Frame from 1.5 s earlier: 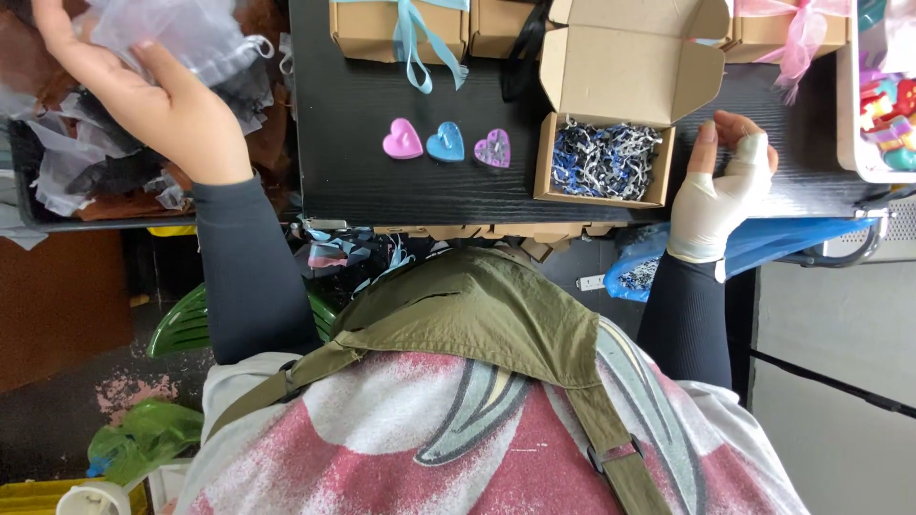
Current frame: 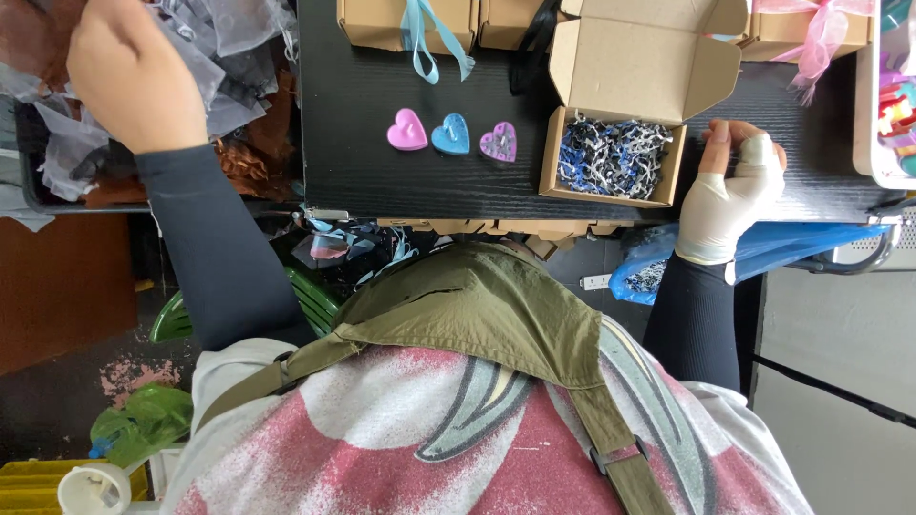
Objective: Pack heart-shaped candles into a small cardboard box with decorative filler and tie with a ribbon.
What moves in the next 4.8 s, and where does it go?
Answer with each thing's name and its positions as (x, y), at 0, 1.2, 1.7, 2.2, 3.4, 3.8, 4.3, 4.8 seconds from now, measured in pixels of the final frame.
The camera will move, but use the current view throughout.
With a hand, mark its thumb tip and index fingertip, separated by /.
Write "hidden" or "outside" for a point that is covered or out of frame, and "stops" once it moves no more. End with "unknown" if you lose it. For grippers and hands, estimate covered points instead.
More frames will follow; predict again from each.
purple heart candle: (498, 142) (498, 142) (498, 142) (498, 142) (498, 142) (498, 142) (498, 142) (441, 130)
black organza pouch: hidden (243, 38) (369, 77) (537, 163) (583, 187) (528, 239) (399, 219) (384, 220)
white organza pouch: hidden (254, 145) (394, 201) (507, 235) (466, 227) (472, 292) (385, 293) (376, 284)
left hand: (123, 13)/(152, 19) (223, 78)/(208, 79) (374, 128)/(363, 138) (524, 190)/(515, 176) (488, 162)/(482, 158) (532, 299)/(547, 180) (430, 259)/(407, 237) (408, 246)/(398, 217)
right hand: (722, 133)/(715, 135) (717, 126)/(708, 133) (760, 158)/(743, 167) (600, 195)/(624, 166) (616, 233)/(656, 226) (547, 286)/(591, 251) (436, 182)/(436, 144) (441, 155)/(441, 98)

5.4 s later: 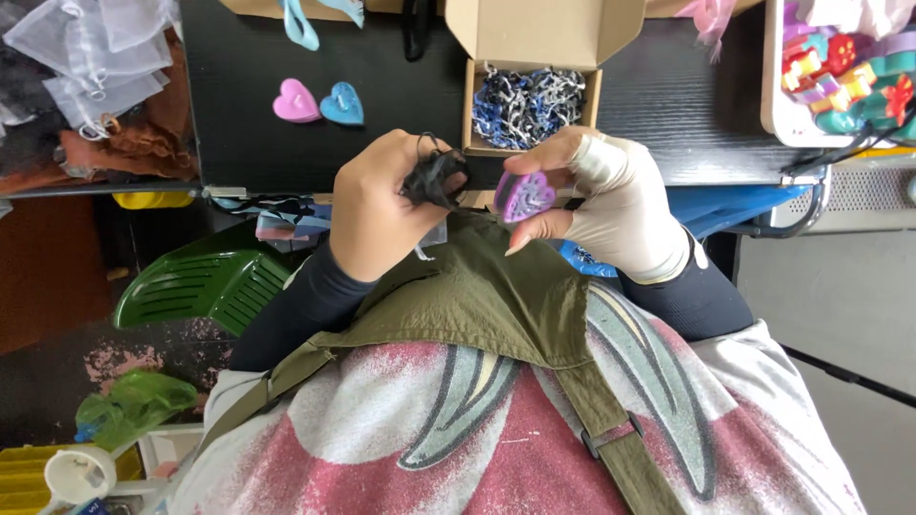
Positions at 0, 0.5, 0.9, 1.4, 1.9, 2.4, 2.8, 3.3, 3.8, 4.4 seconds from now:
purple heart candle: (524, 196) (525, 197) (498, 169) (520, 216) (521, 219) (523, 218) (533, 206) (534, 185) (587, 112) (564, 108)
black organza pouch: (432, 177) (492, 184) (491, 168) (528, 209) (525, 211) (529, 216) (538, 195) (552, 171) (596, 107) (572, 99)
white organza pouch: (432, 235) (479, 248) (487, 255) (470, 273) (479, 256) (471, 238) (482, 239) (515, 233) (480, 223) hidden
left hand: (454, 185)/(441, 164) (510, 207)/(502, 162) (512, 203)/(503, 164) (524, 248)/(534, 197) (510, 174)/(481, 211) (483, 135)/(532, 155) (498, 141)/(532, 165) (520, 137)/(535, 147) (519, 162)/(509, 153) (507, 168)/(509, 161)
right hand: (513, 240)/(517, 170) (497, 246)/(526, 157) (492, 239)/(527, 185) (543, 227)/(571, 201) (553, 219)/(579, 196) (608, 247)/(639, 226) (634, 217)/(645, 215) (545, 186)/(556, 126) (593, 124)/(615, 86) (570, 112)/(600, 79)

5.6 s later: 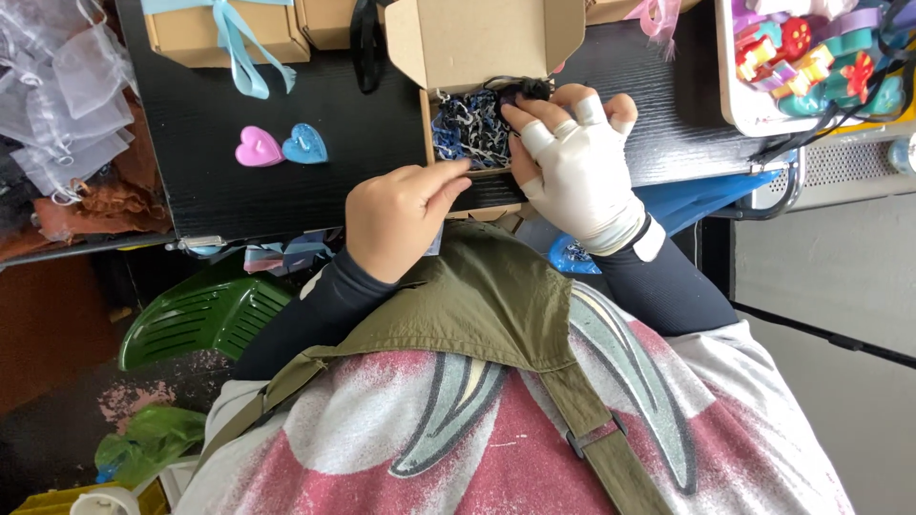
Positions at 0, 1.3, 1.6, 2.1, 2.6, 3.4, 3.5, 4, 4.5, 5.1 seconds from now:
blue heart candle: (303, 145) (358, 141) (388, 153) (403, 151) (404, 153) (484, 194) (506, 199) (532, 239) (555, 220) (588, 272)
white organza pouch: hidden (357, 224) (377, 230) (388, 225) (391, 227) (432, 255) (439, 246) (475, 196) (489, 198) (512, 211)
left hand: (464, 181)/(459, 165) (392, 165)/(345, 115) (420, 176)/(379, 121) (435, 175)/(395, 118) (436, 177)/(394, 122) (493, 230)/(485, 146) (508, 243)/(514, 161) (485, 159)/(443, 84) (433, 139)/(421, 112) (469, 204)/(461, 197)
right hand: (522, 142)/(516, 112) (502, 178)/(517, 152) (508, 176)/(531, 144) (497, 189)/(506, 158) (514, 196)/(519, 177) (525, 203)/(535, 155) (534, 212)/(521, 138) (527, 274)/(505, 207) (547, 258)/(535, 193) (602, 290)/(568, 250)

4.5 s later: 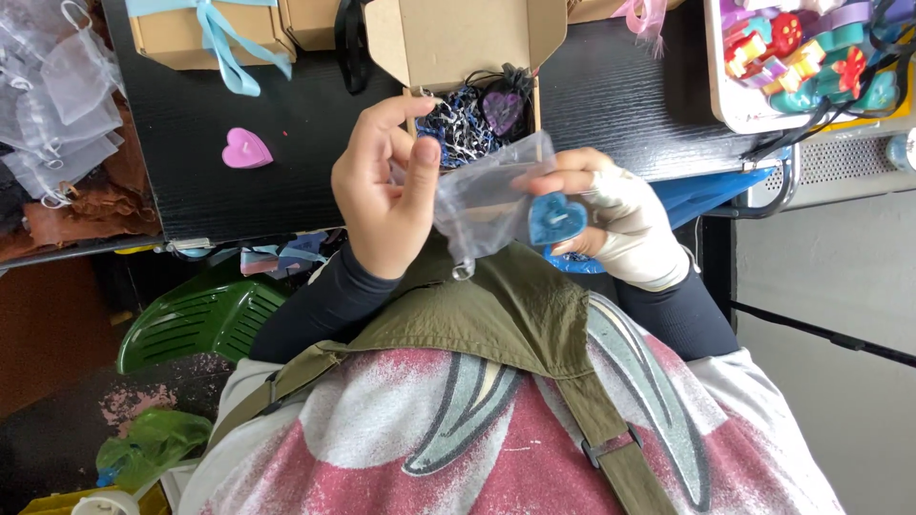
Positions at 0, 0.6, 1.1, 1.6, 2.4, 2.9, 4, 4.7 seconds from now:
blue heart candle: (555, 219) (590, 272) (542, 256) (528, 265) (525, 258) (566, 246) (485, 211) (481, 269)
white organza pouch: (490, 197) (514, 211) (508, 257) (442, 248) (480, 227) (495, 219) (481, 210) (499, 254)
white organza pouch: hidden (437, 243) (447, 250) (401, 288) (417, 287) hidden hidden hidden
left hand: (433, 139)/(421, 113) (470, 205)/(462, 198) (483, 217)/(469, 203) (460, 209)/(457, 203) (454, 250)/(500, 169) (503, 261)/(501, 206) (512, 237)/(495, 195) (494, 215)/(504, 220)
right hand: (548, 257)/(535, 192) (604, 289)/(569, 249) (550, 287)/(511, 246) (544, 298)/(498, 255) (534, 277)/(498, 240) (554, 272)/(547, 224) (493, 274)/(497, 220) (541, 236)/(551, 222)

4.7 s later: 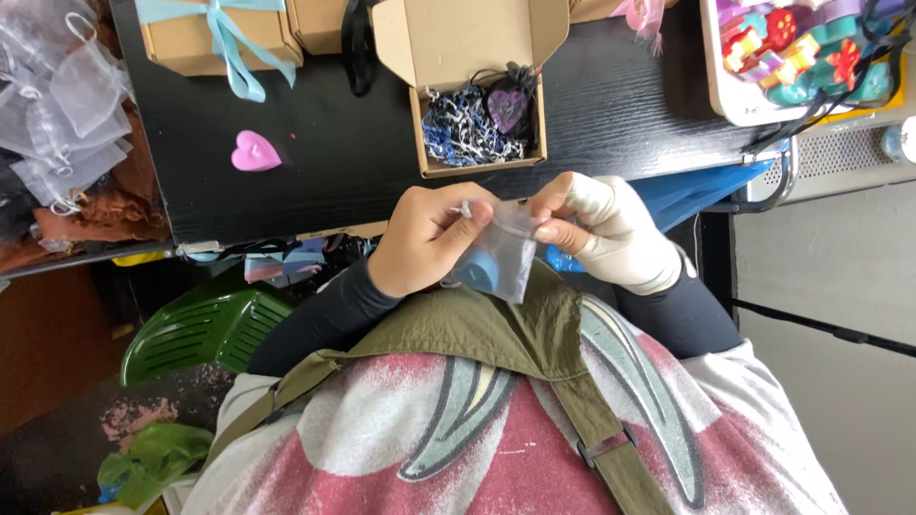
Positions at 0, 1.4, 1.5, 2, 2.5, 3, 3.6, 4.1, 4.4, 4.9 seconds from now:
blue heart candle: (478, 270) (463, 174) (468, 138) (445, 117) (443, 110) stops
pink heart candle: (255, 152) (255, 152) (255, 152) (255, 152) (255, 152) (255, 149) (379, 160) (512, 190) (527, 238) (493, 239)
white organza pouch: (495, 255) (477, 170) (480, 136) (453, 117) (453, 109) stops
white organza pouch: hidden hidden hidden hidden hidden hidden (345, 190) (445, 210) (444, 161) (456, 189)
left hand: (490, 217)/(501, 221) (414, 165)/(419, 120) (408, 160)/(410, 133) (442, 178)/(445, 171) (374, 160)/(352, 146) (301, 159)/(240, 126) (408, 186)/(359, 130) (516, 239)/(497, 147) (394, 139)/(415, 92) (396, 147)/(416, 128)
right hand: (538, 236)/(547, 223) (488, 171)/(489, 157) (493, 135)/(494, 122) (456, 100)/(468, 65) (487, 119)/(492, 85) (517, 122)/(527, 115) (511, 167)/(518, 160) (538, 222)/(495, 171) (528, 284)/(507, 216) (483, 283)/(472, 215)

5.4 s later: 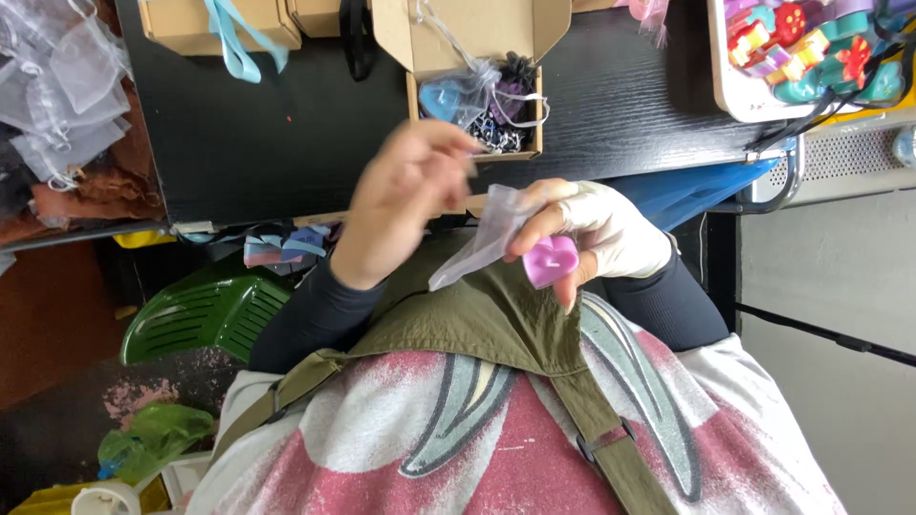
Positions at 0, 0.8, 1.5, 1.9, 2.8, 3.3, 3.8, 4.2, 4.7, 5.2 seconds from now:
pink heart candle: (550, 260) (533, 250) (531, 224) (505, 198) (473, 227) (456, 203) (479, 175) (472, 144) stops
white organza pouch: (479, 236) (475, 221) (495, 210) (502, 192) (488, 216) (468, 197) (483, 159) (471, 129) (466, 126) (476, 123)
left hand: (419, 154)/(441, 144) (494, 290)/(482, 148) (514, 232)/(506, 182) (545, 229)/(511, 176) (467, 161)/(502, 149) (418, 130)/(445, 129) (425, 137)/(440, 123) (399, 149)/(402, 146) (411, 134)/(408, 123) (409, 130)/(405, 121)
right hand: (564, 303)/(519, 250) (523, 285)/(503, 238) (502, 274)/(547, 204) (506, 247)/(527, 192) (528, 234)/(557, 219) (544, 243)/(566, 207) (490, 171)/(506, 147) (475, 137)/(494, 114) (475, 134)/(485, 115) (496, 153)/(508, 138)

